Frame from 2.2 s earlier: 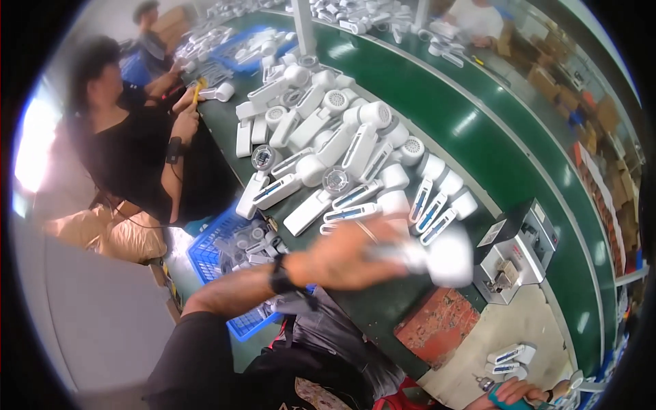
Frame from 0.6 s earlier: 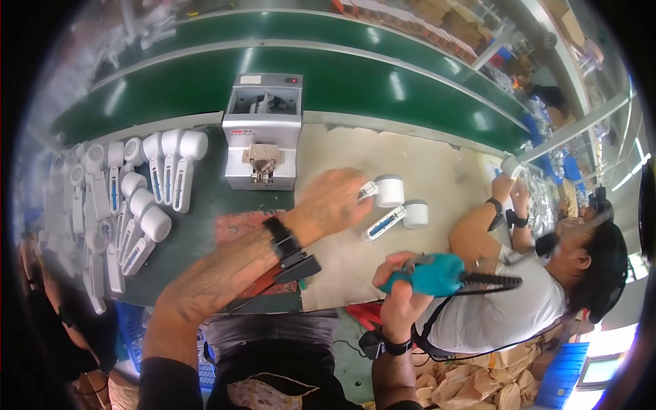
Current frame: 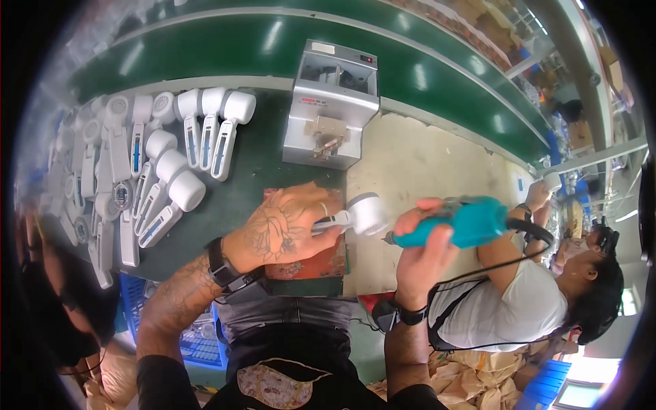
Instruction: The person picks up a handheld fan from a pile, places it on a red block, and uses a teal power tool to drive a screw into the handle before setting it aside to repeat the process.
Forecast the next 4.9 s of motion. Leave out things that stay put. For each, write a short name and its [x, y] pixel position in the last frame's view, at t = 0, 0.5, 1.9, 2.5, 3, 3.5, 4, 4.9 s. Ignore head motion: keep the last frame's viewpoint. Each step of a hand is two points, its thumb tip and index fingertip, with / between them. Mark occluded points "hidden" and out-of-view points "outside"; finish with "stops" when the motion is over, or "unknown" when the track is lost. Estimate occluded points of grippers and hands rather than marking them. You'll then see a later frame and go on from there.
teal electric screwdriver: [456, 225] [409, 107] [412, 173] [390, 100] [432, 201] [423, 202] [474, 274] [458, 276]
white handheld fan: [348, 217] [339, 219] [340, 218] [334, 215] [337, 216] [337, 217] [324, 238] hidden
left hand: [336, 228]/[340, 211] [328, 235]/[329, 207] [330, 232]/[332, 202] [321, 230]/[331, 203] [324, 226]/[332, 202] [323, 227]/[336, 200] [293, 250]/[298, 219] [46, 154]/[46, 134]
right hand: [440, 224]/[418, 201] [388, 100]/[366, 95] [382, 173]/[367, 172] [360, 91]/[346, 100] [417, 208]/[387, 181] [390, 208]/[376, 197] [508, 282]/[473, 255] [443, 267]/[424, 251]

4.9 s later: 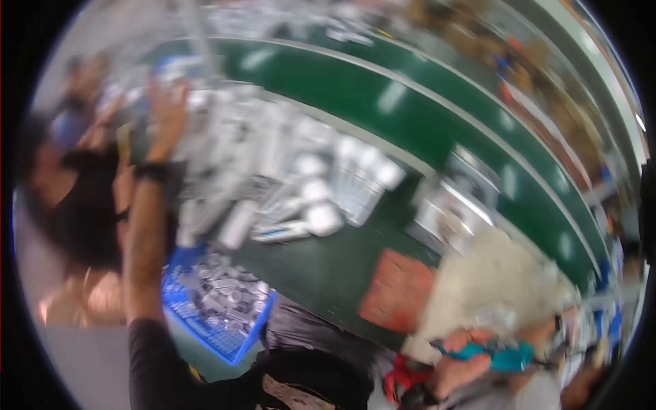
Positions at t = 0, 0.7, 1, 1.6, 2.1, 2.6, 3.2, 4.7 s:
teal electric screwdriver: [492, 355] [499, 374] [497, 341] [518, 255] [493, 221] [502, 279] [496, 271] [492, 291]
white handheld fan: [494, 318] [492, 308] [472, 309] [426, 292] [421, 286] [426, 289] [424, 288] [421, 286]
left hand: [177, 99]/[185, 82] [482, 314]/[484, 299] [456, 313]/[465, 304] [411, 301]/[423, 279] [413, 298]/[425, 277] [413, 298]/[424, 277] [414, 297]/[426, 275] [411, 289]/[427, 274]
right hand: [485, 345]/[474, 331] [488, 379]/[481, 351] [486, 337]/[482, 322] [507, 248]/[488, 232] [478, 216]/[465, 213] [486, 274]/[474, 258] [475, 265]/[463, 263] [468, 288]/[457, 280]

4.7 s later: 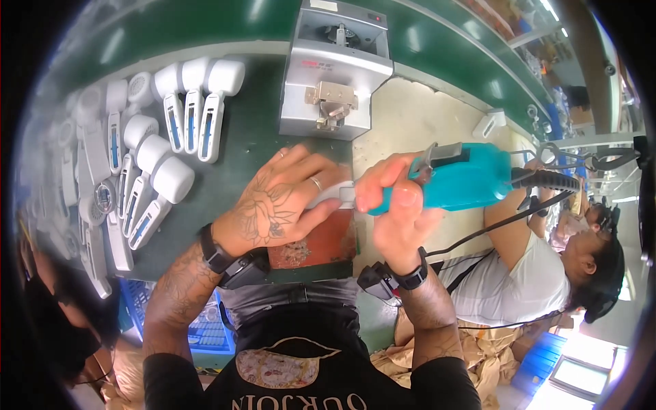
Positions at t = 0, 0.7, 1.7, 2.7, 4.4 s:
teal electric screwdriver: [451, 180] [497, 189] [453, 178] [486, 220] [406, 67]
white handheld fan: [340, 195] [282, 175] hidden hidden hidden
white handheld fan: [490, 123] [490, 123] [490, 123] [449, 134] [350, 196]
left hand: [330, 202]/[343, 174] [255, 203]/[242, 169] unknown
right hand: [405, 191]/[386, 173] [503, 178]/[479, 154] [416, 166]/[418, 150] [464, 215]/[464, 196] [368, 60]/[350, 70]

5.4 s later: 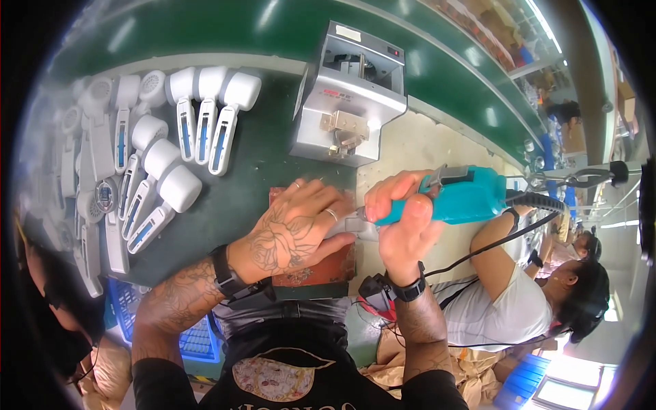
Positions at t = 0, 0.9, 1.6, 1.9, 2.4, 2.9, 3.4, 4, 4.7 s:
teal electric screwdriver: [451, 199] [482, 201] [457, 230] [448, 223] [490, 204] [465, 196] [458, 197] [480, 250] [470, 253]
white handheld fan: [352, 224] [360, 231] [354, 230] [345, 231] [314, 278] hidden hidden hidden hidden
white handheld fan: [466, 185] [466, 185] [466, 185] [466, 185] [466, 185] [466, 185] [466, 185] [466, 185] [408, 222]
left hand: [344, 240]/[347, 210] [338, 232]/[350, 206] [336, 234]/[349, 208] [337, 232]/[348, 205] [310, 266]/[303, 231] [40, 128]/[38, 131] unknown
right hand: [419, 201]/[395, 189] [463, 200]/[419, 164] [428, 238]/[398, 213] [414, 231]/[395, 212] [494, 194]/[478, 175] [459, 190]/[452, 172] [448, 194]/[446, 169] [464, 248]/[467, 229] [454, 257]/[448, 232]

